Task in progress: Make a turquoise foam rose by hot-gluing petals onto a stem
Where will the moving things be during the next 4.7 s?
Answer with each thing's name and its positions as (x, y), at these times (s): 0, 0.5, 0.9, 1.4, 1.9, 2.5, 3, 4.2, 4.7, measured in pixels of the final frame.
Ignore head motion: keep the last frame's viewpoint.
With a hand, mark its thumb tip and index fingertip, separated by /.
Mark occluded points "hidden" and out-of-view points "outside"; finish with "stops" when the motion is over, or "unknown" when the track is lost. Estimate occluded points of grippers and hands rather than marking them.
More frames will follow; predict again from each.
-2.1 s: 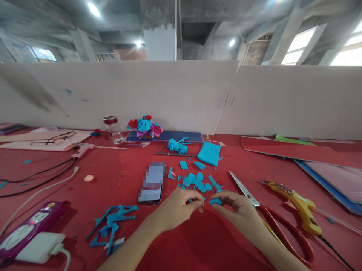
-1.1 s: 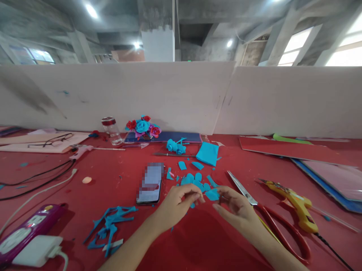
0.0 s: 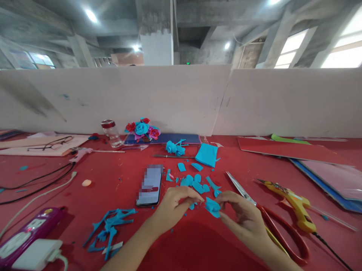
yellow hot glue gun: (294, 199) (294, 199) (294, 199) (294, 199) (294, 199) (294, 199) (294, 199) hidden (290, 218)
turquoise foam rosebud on a thin stem: (212, 207) (216, 207) (217, 208) (216, 207) (216, 206) (216, 205) (212, 202) (199, 200) (211, 202)
left hand: (197, 197)/(205, 204) (198, 201)/(207, 206) (197, 202)/(208, 206) (195, 202)/(206, 204) (195, 202)/(205, 204) (196, 202)/(203, 201) (195, 204)/(201, 201) (194, 197)/(200, 195) (193, 202)/(200, 198)
right hand: (217, 209)/(217, 202) (217, 208)/(216, 214) (217, 209)/(215, 212) (215, 208)/(214, 208) (215, 207)/(212, 204) (213, 205)/(211, 207) (216, 208)/(211, 208) unknown

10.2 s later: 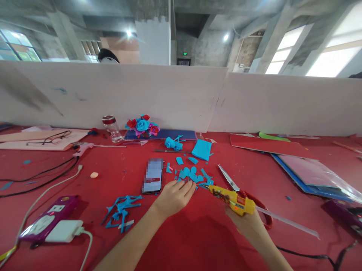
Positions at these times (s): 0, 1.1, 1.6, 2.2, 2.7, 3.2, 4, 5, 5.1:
yellow hot glue gun: (236, 201) (277, 193) (263, 188) (264, 182) (260, 180) stops
turquoise foam rosebud on a thin stem: (203, 186) (200, 188) (206, 189) (203, 186) (202, 183) (202, 185) (203, 187) (206, 192) (206, 193)
left hand: (189, 188)/(195, 184) (190, 181)/(195, 184) (192, 189)/(197, 187) (189, 187)/(194, 185) (187, 186)/(194, 184) (189, 188)/(194, 185) (191, 191)/(196, 186) (193, 199)/(199, 192) (194, 199)/(199, 193)
right hand: (226, 206)/(225, 203) (259, 196)/(260, 196) (246, 191)/(247, 194) (262, 187)/(272, 196) (212, 191)/(207, 190) (208, 188)/(204, 189) (209, 186)/(207, 188) (209, 191)/(210, 192) (209, 191)/(209, 193)

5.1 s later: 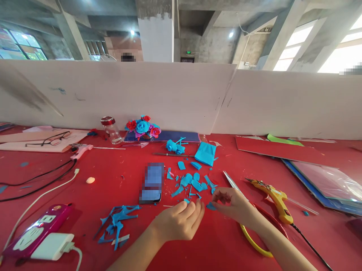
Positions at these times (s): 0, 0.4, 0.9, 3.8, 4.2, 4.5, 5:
yellow hot glue gun: (273, 193) (273, 193) (268, 190) (279, 192) (281, 188) (271, 199) (249, 208)
turquoise foam rosebud on a thin stem: (211, 205) (211, 205) (209, 197) (202, 189) stops
left hand: (197, 213)/(203, 206) (197, 213)/(203, 207) (192, 198)/(199, 196) (188, 196)/(195, 191) stops
right hand: (214, 203)/(214, 205) (215, 203)/(213, 206) (258, 195)/(258, 197) (278, 200)/(281, 208) (268, 203)/(274, 210) (254, 205)/(255, 212) (232, 209)/(233, 213)

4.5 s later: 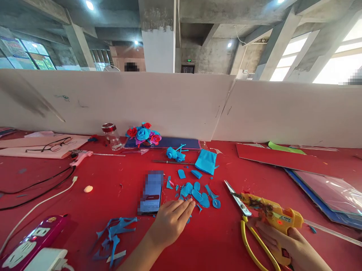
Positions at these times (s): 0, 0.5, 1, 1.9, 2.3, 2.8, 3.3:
yellow hot glue gun: (275, 215) (252, 224) (246, 226) (243, 225) (246, 227) (242, 224) (243, 223)
right hand: (258, 220)/(259, 228) (235, 224)/(236, 229) (232, 228)/(236, 234) (231, 230)/(236, 234) (233, 230)/(235, 233) (230, 228)/(237, 236) (231, 227)/(238, 235)

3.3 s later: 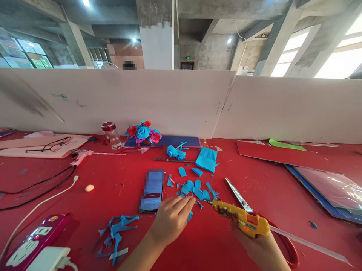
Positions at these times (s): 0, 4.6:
yellow hot glue gun: (244, 219) (267, 240)
left hand: (188, 204)/(196, 200) (196, 200)/(202, 209)
right hand: (232, 223)/(239, 230) (246, 234)/(245, 237)

